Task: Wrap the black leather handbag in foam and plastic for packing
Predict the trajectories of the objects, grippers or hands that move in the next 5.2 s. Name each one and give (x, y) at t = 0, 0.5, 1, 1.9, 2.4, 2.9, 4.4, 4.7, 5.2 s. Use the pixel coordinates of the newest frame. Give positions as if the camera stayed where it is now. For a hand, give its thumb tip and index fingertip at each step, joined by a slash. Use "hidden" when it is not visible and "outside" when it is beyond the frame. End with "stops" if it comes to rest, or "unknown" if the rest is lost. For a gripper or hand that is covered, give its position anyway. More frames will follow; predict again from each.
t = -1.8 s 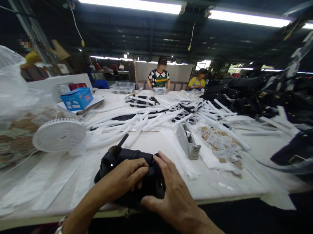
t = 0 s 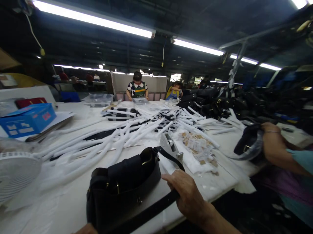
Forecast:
black leather handbag: (125, 189) (126, 183) (140, 180) (137, 181) (135, 181) (133, 182) (131, 187) (125, 193) (116, 201)
translucent plastic sleeve: hidden hidden hidden hidden hidden (167, 167) outside outside outside
right hand: (174, 183)/(162, 176) outside (211, 201)/(201, 206) unknown

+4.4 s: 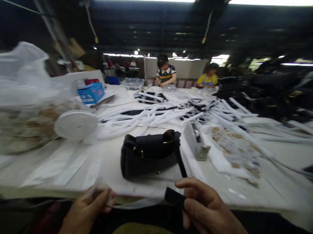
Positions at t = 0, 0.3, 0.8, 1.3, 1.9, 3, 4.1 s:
black leather handbag: (149, 155) (144, 157) (137, 159) (136, 159) (130, 158) (131, 158) (127, 157)
translucent plastic sleeve: (134, 204) outside (100, 211) outside outside (87, 225) (75, 230)
left hand: (110, 190)/(108, 198) (112, 201)/(106, 210) (104, 211)/(96, 220) (95, 200)/(93, 216) (74, 211)/(86, 227) (90, 213)/(86, 223) (88, 194)/(85, 212)
right hand: (184, 203)/(171, 192) (126, 209)/(123, 188) (98, 204)/(98, 209) (102, 190)/(108, 202) (99, 200)/(101, 200) (101, 205)/(100, 207) (105, 170)/(108, 172)

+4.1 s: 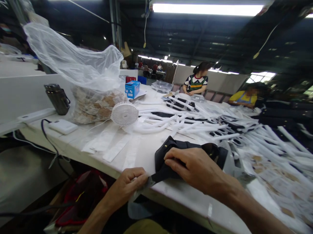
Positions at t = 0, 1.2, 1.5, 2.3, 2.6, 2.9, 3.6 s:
black leather handbag: (188, 156) (188, 161) (190, 160) (198, 163) (194, 166) (191, 163) (195, 165)
translucent plastic sleeve: (138, 200) (168, 135) (185, 130) (205, 151) (214, 166) (213, 163) (237, 157)
left hand: (147, 175)/(141, 189) (189, 120)/(185, 130) (198, 125)/(198, 132) unknown
right hand: (169, 160)/(167, 163) (202, 115)/(196, 119) (221, 110)/(208, 113) (235, 128)/(217, 126) (228, 129)/(213, 128) (238, 146)/(229, 150) (216, 142)/(203, 146)

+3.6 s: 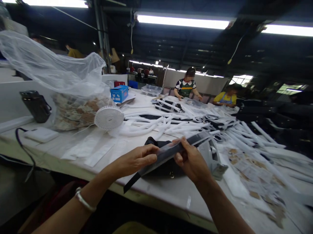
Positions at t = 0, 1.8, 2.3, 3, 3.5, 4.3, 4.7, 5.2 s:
black leather handbag: (165, 159) (154, 154) (156, 153) (159, 154) (160, 152) (162, 153) stops
translucent plastic sleeve: (183, 146) (204, 124) stops
right hand: (182, 137)/(174, 142) (144, 137)/(142, 132) (160, 127)/(158, 134) (164, 127)/(162, 130) (160, 130)/(161, 134) (165, 136)/(166, 141) (168, 126)/(170, 133) (161, 123)/(162, 132)

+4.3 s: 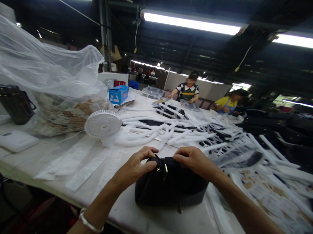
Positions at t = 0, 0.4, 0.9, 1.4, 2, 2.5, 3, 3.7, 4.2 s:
black leather handbag: (171, 183) (173, 184) (177, 191) (171, 196) (175, 198) (175, 192) (176, 191) stops
left hand: (157, 163)/(155, 164) (159, 157)/(157, 152) (168, 159)/(168, 145) (161, 156)/(165, 140) (184, 165)/(186, 156) (179, 157)/(175, 162) (181, 159)/(179, 161) (183, 160)/(180, 160) (185, 162)/(181, 163)
right hand: (174, 156)/(175, 162) (179, 144)/(181, 153) (174, 145)/(173, 154) (170, 143)/(167, 152) (194, 132)/(171, 133) (242, 123)/(223, 119) (201, 150)/(191, 151) (226, 151)/(214, 150) (216, 158)/(206, 156)

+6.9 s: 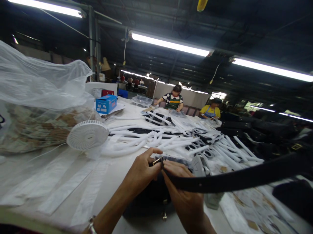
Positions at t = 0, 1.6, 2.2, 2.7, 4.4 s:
black leather handbag: (154, 198) (151, 199) (157, 193) (156, 190) (155, 190)
left hand: (163, 163)/(162, 155) (154, 157)/(156, 156) (157, 170)/(159, 160) (151, 168)/(149, 164) (117, 164)/(113, 166)
right hand: (168, 174)/(163, 167) (140, 167)/(135, 164) (183, 159)/(186, 163) (162, 164)/(162, 158) (149, 159)/(150, 151)

